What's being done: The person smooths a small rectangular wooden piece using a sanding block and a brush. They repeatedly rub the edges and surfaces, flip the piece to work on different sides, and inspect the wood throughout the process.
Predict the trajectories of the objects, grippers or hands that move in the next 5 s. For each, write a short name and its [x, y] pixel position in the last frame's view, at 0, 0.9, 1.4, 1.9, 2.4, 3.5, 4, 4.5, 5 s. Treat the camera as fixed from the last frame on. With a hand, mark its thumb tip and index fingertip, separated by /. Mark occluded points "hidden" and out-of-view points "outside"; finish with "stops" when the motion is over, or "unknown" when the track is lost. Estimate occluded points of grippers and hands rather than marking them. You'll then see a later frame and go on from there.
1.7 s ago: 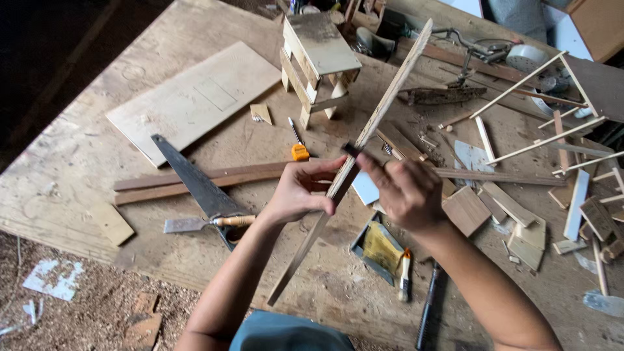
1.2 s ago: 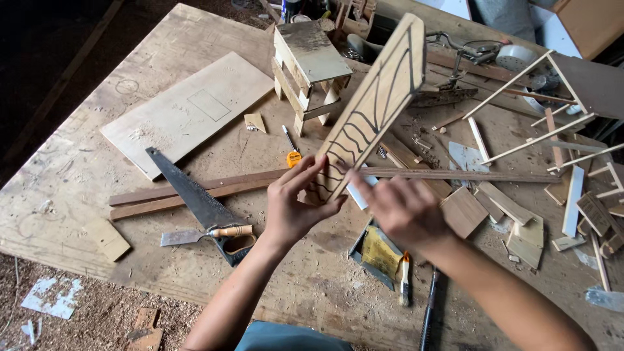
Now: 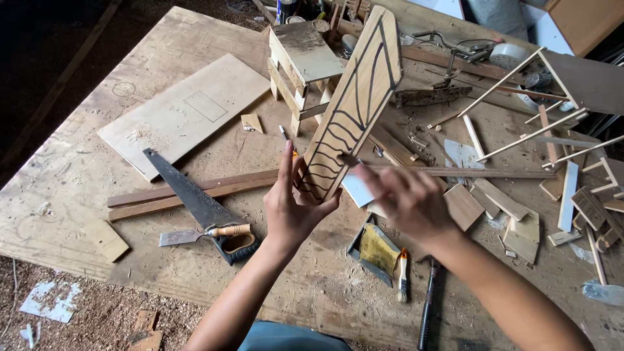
wooden knife-shaped piece with black line pattern: [346, 122] [344, 158] [352, 157] [348, 151] [346, 156] [344, 156] [349, 154] [364, 157] [360, 193]
small dark sanding block: [353, 163] [361, 151] [376, 133] [357, 147] [332, 186] [338, 183] [340, 179] [346, 184] [363, 183]
left hand: [338, 193]/[284, 143] [337, 214]/[318, 142] [332, 205]/[330, 147] [336, 206]/[330, 141] [335, 210]/[329, 141] [329, 212]/[324, 142] [336, 208]/[324, 139] [347, 220]/[339, 153] [355, 235]/[352, 188]
right hand: [371, 181]/[359, 168] [366, 179]/[352, 168] [384, 158]/[370, 150] [375, 168]/[354, 153] [351, 195]/[334, 181] [355, 196]/[335, 193] [356, 195]/[336, 189] [364, 196]/[348, 187] [383, 198]/[364, 186]

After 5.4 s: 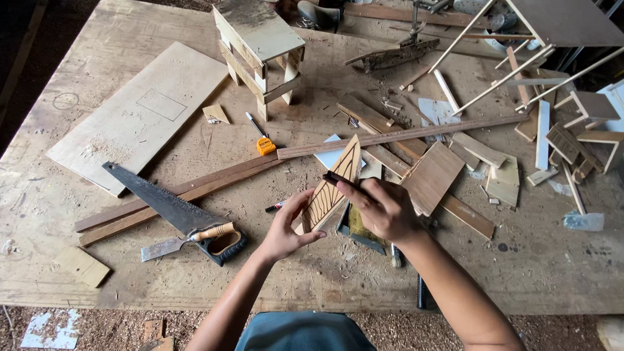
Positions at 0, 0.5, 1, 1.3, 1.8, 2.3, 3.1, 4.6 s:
wooden knife-shaped piece with black line pattern: [328, 193] [319, 206] [305, 216] [293, 221] [294, 215] [319, 226] [334, 240] [333, 249]
small dark sanding block: [337, 180] [318, 206] [300, 227] [305, 200] [315, 197] [329, 191] [338, 213] [335, 232]
left hand: [325, 236]/[315, 189] [317, 242]/[306, 180] [321, 252]/[313, 177] [317, 246]/[304, 180] [317, 234]/[306, 172] [342, 246]/[326, 187] [356, 255]/[334, 195] [351, 264]/[328, 198]
right hand: [357, 190]/[341, 184] [336, 218]/[321, 210] [320, 245]/[312, 229] [326, 223]/[313, 209] [330, 217]/[320, 206] [350, 217]/[343, 202] [360, 230]/[352, 222] [349, 245]/[344, 244]

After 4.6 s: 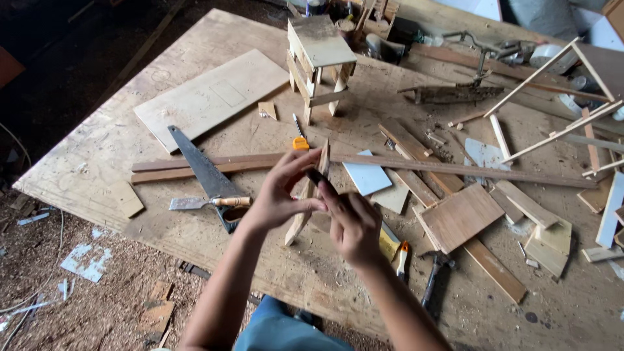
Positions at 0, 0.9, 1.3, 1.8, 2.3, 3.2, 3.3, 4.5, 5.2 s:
wooden knife-shaped piece with black line pattern: [310, 191] [320, 176] [319, 170] [317, 176] [315, 179] [317, 194] [318, 190] [313, 176] [306, 180]
small dark sanding block: [318, 179] [331, 180] [330, 177] [329, 189] [328, 155] [366, 119] [365, 132] [327, 172] [319, 161]
left hand: [322, 208]/[319, 146] [336, 183]/[320, 135] [338, 181]/[321, 133] [336, 192]/[327, 138] [330, 195]/[325, 142] [327, 214]/[333, 156] [325, 210]/[330, 152] [324, 191]/[319, 147] [310, 172]/[309, 140]
right hand: [330, 201]/[319, 187] [331, 202]/[326, 181] [341, 192]/[327, 177] [341, 200]/[327, 188] [344, 176]/[335, 163] [367, 148]/[364, 127] [365, 156]/[368, 136] [320, 195]/[324, 169] [313, 182]/[316, 169]

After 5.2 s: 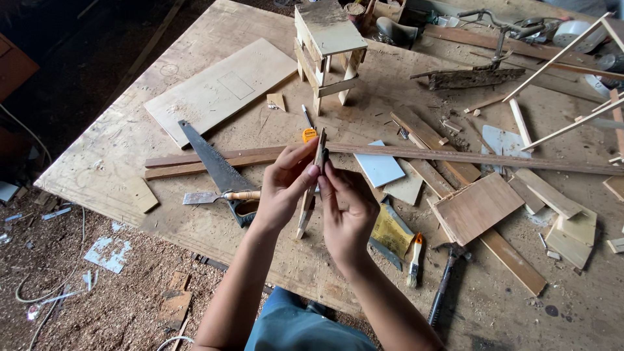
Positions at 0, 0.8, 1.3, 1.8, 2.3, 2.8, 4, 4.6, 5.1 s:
wooden knife-shaped piece with black line pattern: [312, 180] [316, 175] [316, 172] [325, 169] [323, 167] [320, 165] [321, 163] [304, 180] [298, 174]
small dark sanding block: [325, 161] [331, 164] [333, 170] [344, 165] [338, 163] [334, 176] [335, 158] [324, 161] [316, 151]
left hand: [316, 171]/[315, 139] [324, 172]/[316, 141] [328, 170]/[318, 138] [332, 171]/[323, 141] [329, 169]/[322, 139] [329, 165]/[320, 136] [325, 171]/[318, 141] [305, 164]/[303, 136] [296, 163]/[295, 135]
right hand: [319, 183]/[321, 170] [337, 173]/[337, 166] [339, 176]/[336, 172] [347, 172]/[343, 174] [343, 177]/[337, 176] [341, 179]/[340, 172] [340, 175]/[337, 170] [325, 169]/[322, 168] [314, 156]/[314, 151]

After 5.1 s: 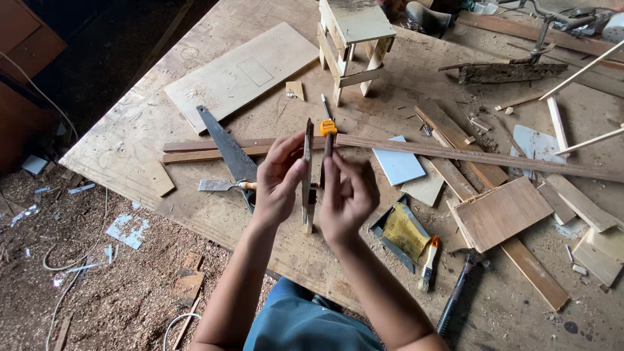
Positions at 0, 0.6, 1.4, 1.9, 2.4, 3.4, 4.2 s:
wooden knife-shaped piece with black line pattern: [307, 175] [312, 171] [306, 179] [293, 166] [269, 163] [250, 174] [274, 162]
small dark sanding block: [328, 153] [324, 127] [319, 140] [313, 151] [283, 142] [266, 136] [312, 142]
left hand: [307, 164]/[307, 134] [307, 161]/[307, 131] [308, 162]/[317, 138] [285, 145]/[307, 136] [272, 147]/[283, 135] [260, 153]/[264, 137] [272, 141]/[280, 114]
right hand: [325, 158]/[326, 153] [326, 133]/[326, 128] [322, 147]/[323, 146] [316, 165]/[323, 155] [281, 149]/[286, 141] [280, 150]/[270, 135] [315, 156]/[319, 144]

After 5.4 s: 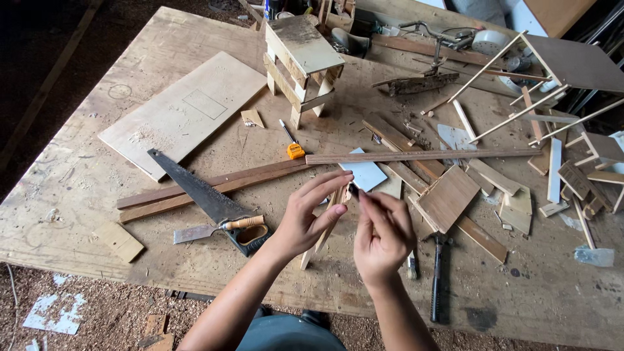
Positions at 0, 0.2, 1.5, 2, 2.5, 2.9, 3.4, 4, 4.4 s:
wooden knife-shaped piece with black line pattern: [329, 216] [330, 215] [336, 201] [333, 201] [341, 190] [382, 179] [429, 168] [441, 172] [434, 165]
small dark sanding block: [355, 192] [357, 189] [357, 167] [386, 144] [391, 166] [388, 216] [386, 225] [426, 176] [407, 191]
left hand: [347, 209]/[348, 176] [349, 212]/[351, 181] [353, 178]/[352, 148] [351, 175]/[354, 145] [357, 158]/[372, 139] [402, 138]/[422, 131] [435, 143]/[445, 131] [446, 161]/[436, 133] [441, 152]/[427, 124]
right hand: [362, 196]/[363, 187] [368, 198]/[365, 190] [373, 176]/[371, 166] [391, 160]/[393, 152] [395, 176]/[402, 166] [389, 221]/[393, 217] [387, 228]/[388, 222] [427, 186]/[433, 180] [407, 198]/[410, 193]

